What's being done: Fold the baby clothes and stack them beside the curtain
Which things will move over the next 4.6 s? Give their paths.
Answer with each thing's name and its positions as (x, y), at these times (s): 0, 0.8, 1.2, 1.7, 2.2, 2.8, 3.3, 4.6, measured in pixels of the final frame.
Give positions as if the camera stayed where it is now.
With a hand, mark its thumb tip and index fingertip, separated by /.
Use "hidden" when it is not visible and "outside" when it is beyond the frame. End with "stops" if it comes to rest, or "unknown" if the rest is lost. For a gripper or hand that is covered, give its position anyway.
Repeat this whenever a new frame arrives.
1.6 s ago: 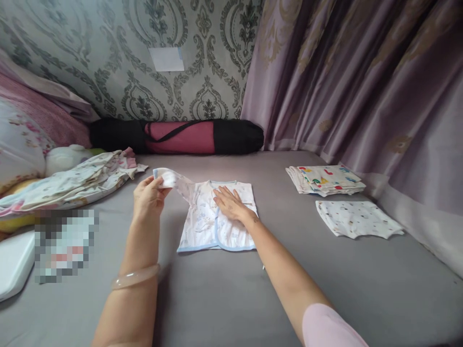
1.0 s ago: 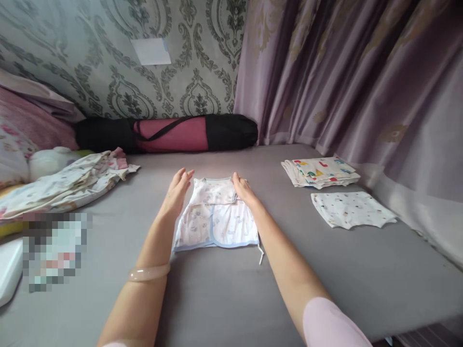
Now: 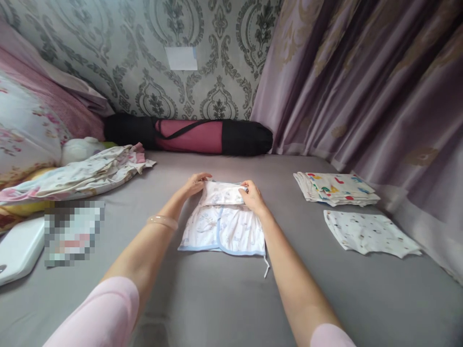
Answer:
left hand: (205, 184)/(212, 179) (218, 196)/(219, 190) (219, 198)/(212, 188) (218, 197)/(213, 186) (211, 190)/(208, 181) (190, 188)/(187, 181) (185, 190)/(186, 186) (203, 206)/(205, 200)
right hand: (240, 190)/(240, 186) (220, 202)/(219, 191) (229, 198)/(233, 188) (240, 195)/(248, 186) (229, 199)/(230, 188) (214, 197)/(218, 186) (201, 192)/(204, 184) (253, 259)/(254, 266)

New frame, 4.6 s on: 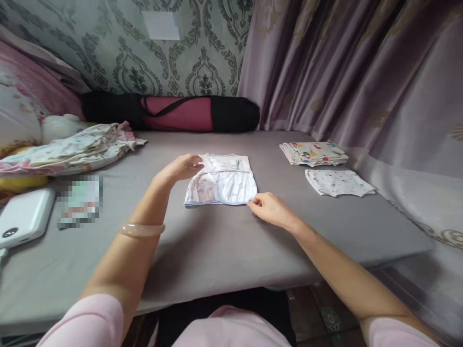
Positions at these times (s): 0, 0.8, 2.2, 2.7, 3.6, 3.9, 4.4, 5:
left hand: (203, 167)/(204, 165) (187, 204)/(199, 201) (220, 188)/(220, 177) (208, 201)/(212, 186) (188, 197)/(199, 195) (194, 197)/(201, 195) (190, 207)/(200, 204) (197, 175)/(201, 175)
right hand: (250, 204)/(251, 210) (262, 202)/(248, 199) (226, 195)/(222, 183) (248, 225)/(235, 219) (261, 200)/(247, 197) (257, 197)/(244, 196) (265, 205)/(253, 207) (257, 177)/(252, 174)

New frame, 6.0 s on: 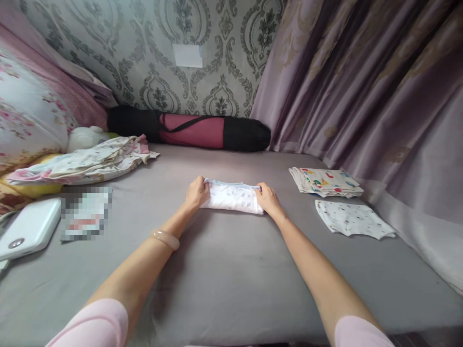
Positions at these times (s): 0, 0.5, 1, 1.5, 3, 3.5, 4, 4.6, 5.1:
left hand: (206, 183)/(206, 183) (204, 181)/(203, 182) (224, 193)/(227, 192) (227, 195)/(226, 188) (210, 189)/(210, 182) (207, 188)/(210, 182) (203, 187)/(209, 180) (197, 184)/(202, 178) (193, 183)/(198, 177)
right hand: (257, 189)/(255, 187) (257, 188)/(258, 187) (238, 191)/(233, 186) (230, 199)/(227, 189) (245, 196)/(246, 187) (228, 194)/(227, 185) (223, 191)/(222, 185) (213, 192)/(213, 184) (202, 191)/(206, 180)

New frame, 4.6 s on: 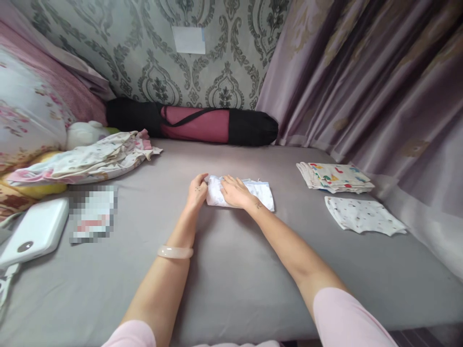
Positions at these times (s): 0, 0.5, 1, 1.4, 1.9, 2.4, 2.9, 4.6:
left hand: (204, 182)/(208, 175) (199, 180)/(205, 174) (215, 176)/(218, 171) (232, 191)/(232, 184) (230, 190)/(224, 180) (222, 185)/(219, 180) (215, 185)/(218, 176) (207, 193)/(216, 195)
right hand: (221, 189)/(220, 181) (209, 189)/(213, 177) (224, 185)/(225, 174) (236, 191)/(235, 181) (244, 190)/(246, 181) (253, 188)/(257, 181) (259, 186)/(255, 182) (270, 201)/(262, 202)

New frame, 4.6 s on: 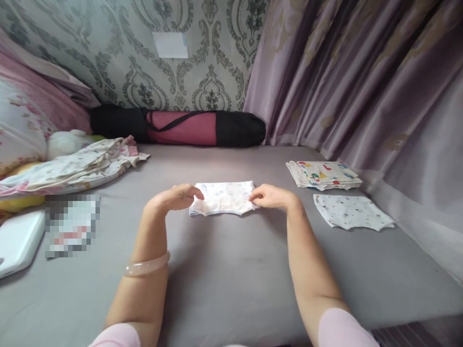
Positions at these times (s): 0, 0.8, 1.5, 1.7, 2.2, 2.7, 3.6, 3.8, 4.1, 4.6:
left hand: (191, 197)/(202, 198) (219, 194)/(212, 185) (198, 182)/(200, 180) (197, 183)/(199, 179) (192, 182)/(196, 178) (186, 180)/(191, 177) (188, 179)/(193, 175) (204, 183)/(206, 172) (219, 196)/(217, 185) (219, 194)/(212, 184)
right hand: (256, 202)/(249, 203) (226, 195)/(229, 185) (244, 180)/(245, 171) (234, 193)/(239, 183) (223, 192)/(223, 180) (211, 193)/(212, 183) (193, 196)/(196, 185) (219, 189)/(219, 176) (222, 197)/(222, 185) (231, 194)/(233, 184)

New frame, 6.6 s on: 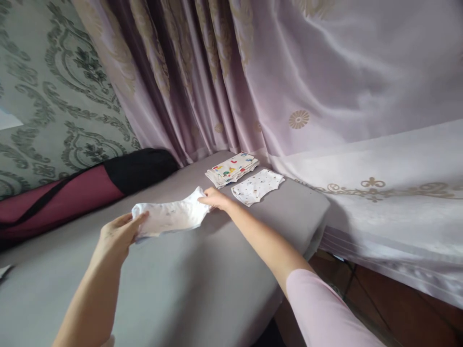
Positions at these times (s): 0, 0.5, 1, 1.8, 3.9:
white baby shirt with blue trim: (171, 215) (236, 182) (255, 178) (256, 182) hidden
right hand: (199, 201)/(199, 203) (256, 170)/(254, 165) (275, 169)/(278, 159) (279, 174)/(277, 167) unknown

